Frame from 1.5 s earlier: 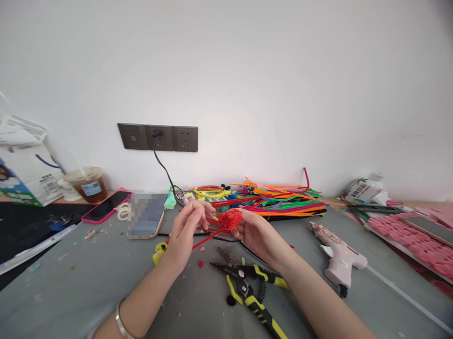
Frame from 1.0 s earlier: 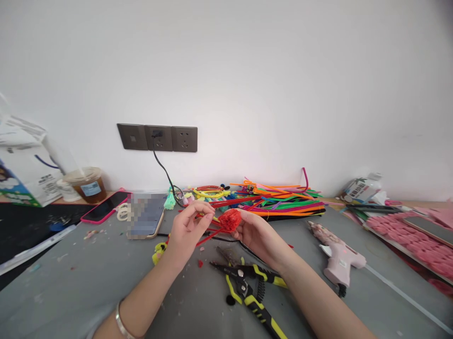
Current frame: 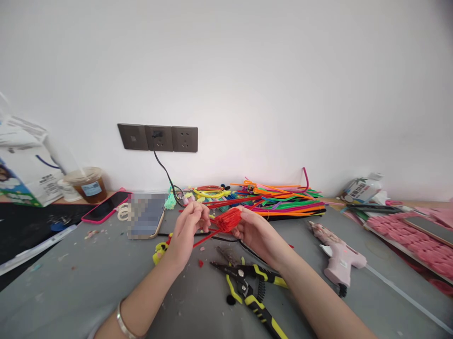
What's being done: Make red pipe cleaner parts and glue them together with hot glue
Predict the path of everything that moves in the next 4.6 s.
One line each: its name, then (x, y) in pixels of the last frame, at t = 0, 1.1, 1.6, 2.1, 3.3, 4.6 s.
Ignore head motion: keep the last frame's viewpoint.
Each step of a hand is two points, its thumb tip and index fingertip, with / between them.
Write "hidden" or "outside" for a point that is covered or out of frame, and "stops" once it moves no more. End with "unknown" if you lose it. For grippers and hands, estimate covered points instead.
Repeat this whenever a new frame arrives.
red pipe cleaner bundle: (229, 220) (222, 218) (218, 215) (207, 207) (222, 224) (220, 221)
left hand: (202, 206)/(202, 221) (222, 221)/(216, 206) (217, 215)/(218, 212) (204, 203)/(210, 208) (226, 233)/(226, 210) (226, 229)/(211, 215)
right hand: (238, 212)/(235, 218) (232, 222)/(231, 221) (231, 227)/(231, 220) (231, 229)/(229, 226) (224, 225)/(230, 221) (307, 286)/(301, 266)

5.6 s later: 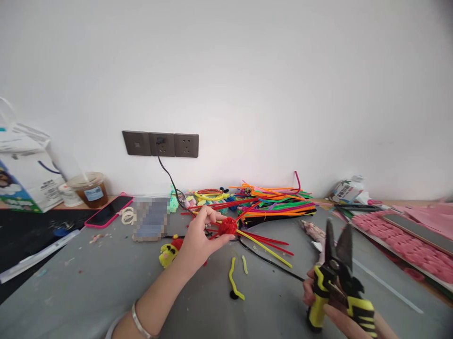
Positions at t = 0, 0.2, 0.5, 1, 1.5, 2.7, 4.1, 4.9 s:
red pipe cleaner bundle: (227, 227) (233, 233) (232, 235) (230, 238) (232, 240) (230, 239) (229, 242) (231, 244)
black and yellow wire stripper pliers: (295, 279) (306, 278) (283, 262) (283, 264) (284, 263) (279, 260) (274, 262) (275, 265)
left hand: (233, 234)/(212, 226) (237, 241)/(218, 231) (237, 244)/(218, 232) (237, 244)/(219, 233) (239, 249)/(220, 234) (238, 244)/(217, 232) (233, 246)/(217, 234) (237, 248)/(219, 237)

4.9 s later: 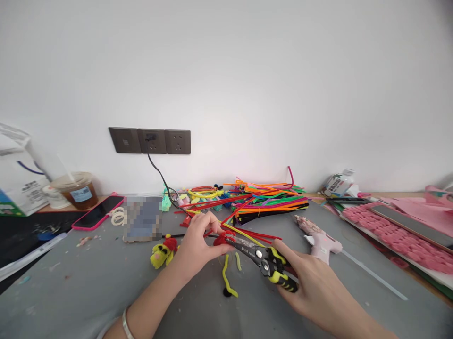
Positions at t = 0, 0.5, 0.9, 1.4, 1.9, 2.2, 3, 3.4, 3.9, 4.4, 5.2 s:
red pipe cleaner bundle: (223, 242) (224, 243) (225, 237) (223, 242) (224, 245) (225, 246) (225, 245) (223, 242) (224, 241) (223, 241) (223, 230)
black and yellow wire stripper pliers: (267, 262) (267, 259) (279, 250) (267, 258) (269, 259) (268, 258) (264, 247) (259, 240) (261, 237) (260, 232) (297, 229)
left hand: (230, 246)/(211, 236) (233, 249)/(214, 236) (233, 243)/(214, 233) (230, 247)/(213, 234) (236, 250)/(214, 236) (237, 251)/(216, 236) (235, 245)/(215, 233) (231, 240)/(212, 231) (233, 240)/(213, 230) (230, 236)/(211, 228) (228, 236)/(211, 230)
right hand: (285, 277)/(268, 256) (281, 271)/(265, 249) (291, 263)/(281, 247) (286, 271)/(271, 250) (289, 269)/(276, 259) (286, 270)/(273, 258) (281, 257)/(268, 248) (277, 249)/(266, 239) (277, 242)/(269, 232) (277, 235)/(274, 239) (293, 242)/(283, 237)

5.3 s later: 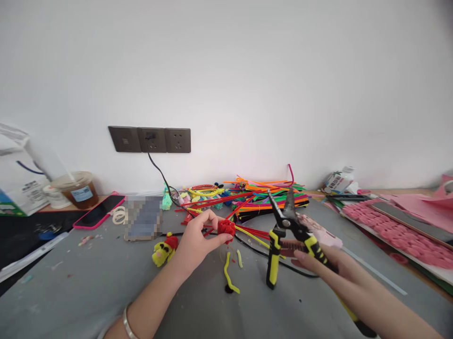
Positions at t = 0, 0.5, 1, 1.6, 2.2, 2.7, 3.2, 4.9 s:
red pipe cleaner bundle: (226, 228) (226, 229) (225, 230) (226, 238) (225, 239) (226, 239) (226, 233) (211, 215)
black and yellow wire stripper pliers: (292, 235) (291, 253) (275, 257) (266, 248) (268, 249) (269, 251) (282, 233) (293, 278)
left hand: (230, 234)/(212, 231) (232, 235)/(210, 233) (232, 235)/(210, 230) (232, 241)/(210, 231) (231, 242)/(208, 231) (236, 244)/(209, 232) (234, 238)/(211, 231) (206, 205)/(208, 204)
right hand: (291, 250)/(280, 243) (288, 279)/(267, 262) (277, 274)/(264, 246) (287, 256)/(273, 237) (292, 260)/(277, 241) (294, 261)/(280, 249) (294, 248)/(285, 226) (303, 296)/(296, 271)

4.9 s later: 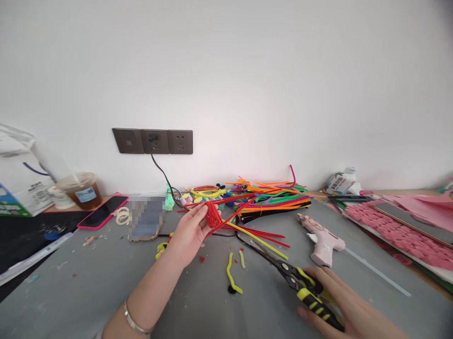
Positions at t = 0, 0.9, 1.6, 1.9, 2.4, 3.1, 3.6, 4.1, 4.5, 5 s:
red pipe cleaner bundle: (213, 216) (203, 208) (219, 226) (221, 228) (224, 213) (226, 210) (233, 214) (234, 210) (235, 209) (242, 200)
black and yellow wire stripper pliers: (296, 279) (266, 235) (273, 224) stops
left hand: (208, 205)/(210, 204) (197, 199)/(200, 197) (220, 211)/(219, 204) (219, 209)/(220, 207) (226, 222)/(219, 206) (219, 216)/(206, 193) (203, 204)/(201, 193) (198, 200)/(198, 198) (197, 200)/(202, 198) (201, 203)/(207, 203)
right hand: (305, 297)/(299, 272) (269, 246)/(258, 224) (221, 214)/(214, 211) (227, 219)/(220, 217) (231, 213)/(230, 208) (232, 210)/(229, 205) (236, 214)/(233, 203) (238, 214)/(236, 210) (240, 214)/(237, 209) (244, 207)/(245, 198)

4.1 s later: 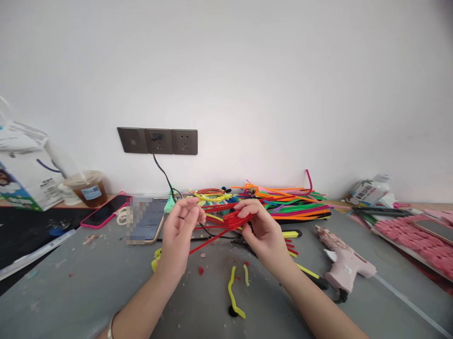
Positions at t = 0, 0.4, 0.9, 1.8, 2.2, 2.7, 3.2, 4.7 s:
red pipe cleaner bundle: (238, 218) (239, 218) (249, 207) (248, 208) (247, 208) (246, 208) (246, 208) (249, 205)
left hand: (197, 205)/(198, 202) (196, 206)/(202, 203) (201, 208)/(208, 209) (217, 227)/(214, 217) (219, 228)/(219, 221) (220, 229)/(217, 230) (226, 234)/(217, 236) (185, 202)/(188, 206)
right hand: (242, 224)/(240, 219) (245, 223)/(241, 217) (250, 215)/(252, 205) (249, 215)/(252, 204) (249, 215)/(251, 204) (248, 215)/(251, 205) (248, 216)/(250, 205) (251, 213)/(254, 202)

